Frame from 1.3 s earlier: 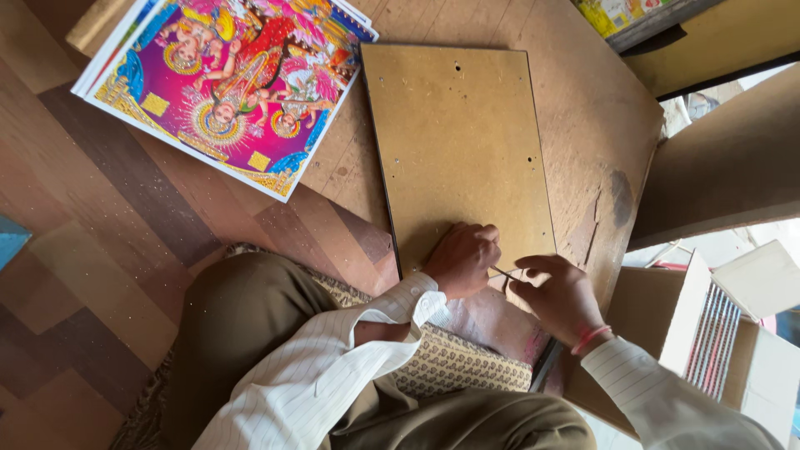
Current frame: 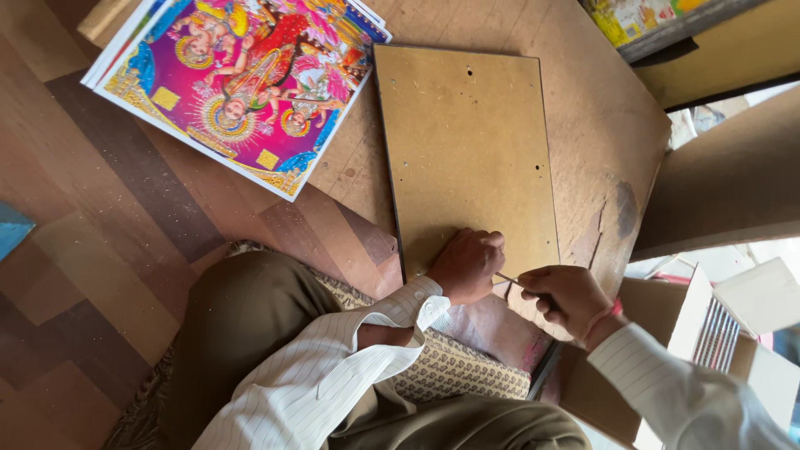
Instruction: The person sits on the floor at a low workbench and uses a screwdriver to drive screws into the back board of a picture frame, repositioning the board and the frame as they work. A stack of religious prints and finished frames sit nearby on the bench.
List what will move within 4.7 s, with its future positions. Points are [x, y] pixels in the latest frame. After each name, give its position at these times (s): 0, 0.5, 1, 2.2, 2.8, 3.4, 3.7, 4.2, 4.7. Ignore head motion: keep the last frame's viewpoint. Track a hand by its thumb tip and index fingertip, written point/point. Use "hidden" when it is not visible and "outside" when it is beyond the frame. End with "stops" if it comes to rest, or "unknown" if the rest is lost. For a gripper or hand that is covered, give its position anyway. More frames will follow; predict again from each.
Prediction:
right hand: [523, 278]/[521, 279] [527, 281]/[522, 283] [527, 300]/[518, 287] [516, 285]/[518, 280] [523, 281]/[520, 285] [518, 290]/[511, 283] [519, 286]/[516, 279] [520, 282]/[514, 279] [498, 345]/[495, 329]

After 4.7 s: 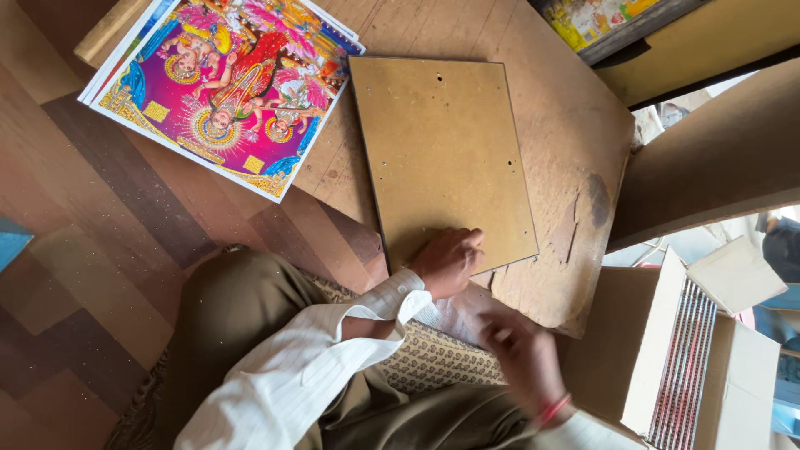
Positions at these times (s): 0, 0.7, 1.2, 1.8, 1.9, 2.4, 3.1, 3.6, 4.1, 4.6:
picture frame with brown back board: [442, 162] [441, 169] [437, 175] [449, 177] [451, 179] [451, 176] [454, 176] [454, 152] [468, 155] [468, 155]
black-handled screwdriver: hidden hidden [377, 372] [377, 372] [359, 359] [358, 357] [357, 354] [467, 293] [517, 240] [510, 238]
left hand: [463, 261]/[465, 266] [382, 202]/[369, 175] [403, 201]/[390, 179] [398, 140]/[391, 103] [392, 154]/[392, 122] [444, 291]/[465, 281] [441, 276]/[465, 266] [411, 239]/[436, 224] [466, 256]/[467, 246] [458, 259]/[461, 248]
right hand: [485, 335]/[481, 320] [473, 263]/[464, 270] [460, 252]/[464, 254] [372, 326]/[371, 325] [357, 366]/[365, 351] [356, 363]/[360, 353] [365, 360]/[366, 347] [450, 301]/[451, 282] [491, 243]/[499, 224] [480, 242]/[499, 224]

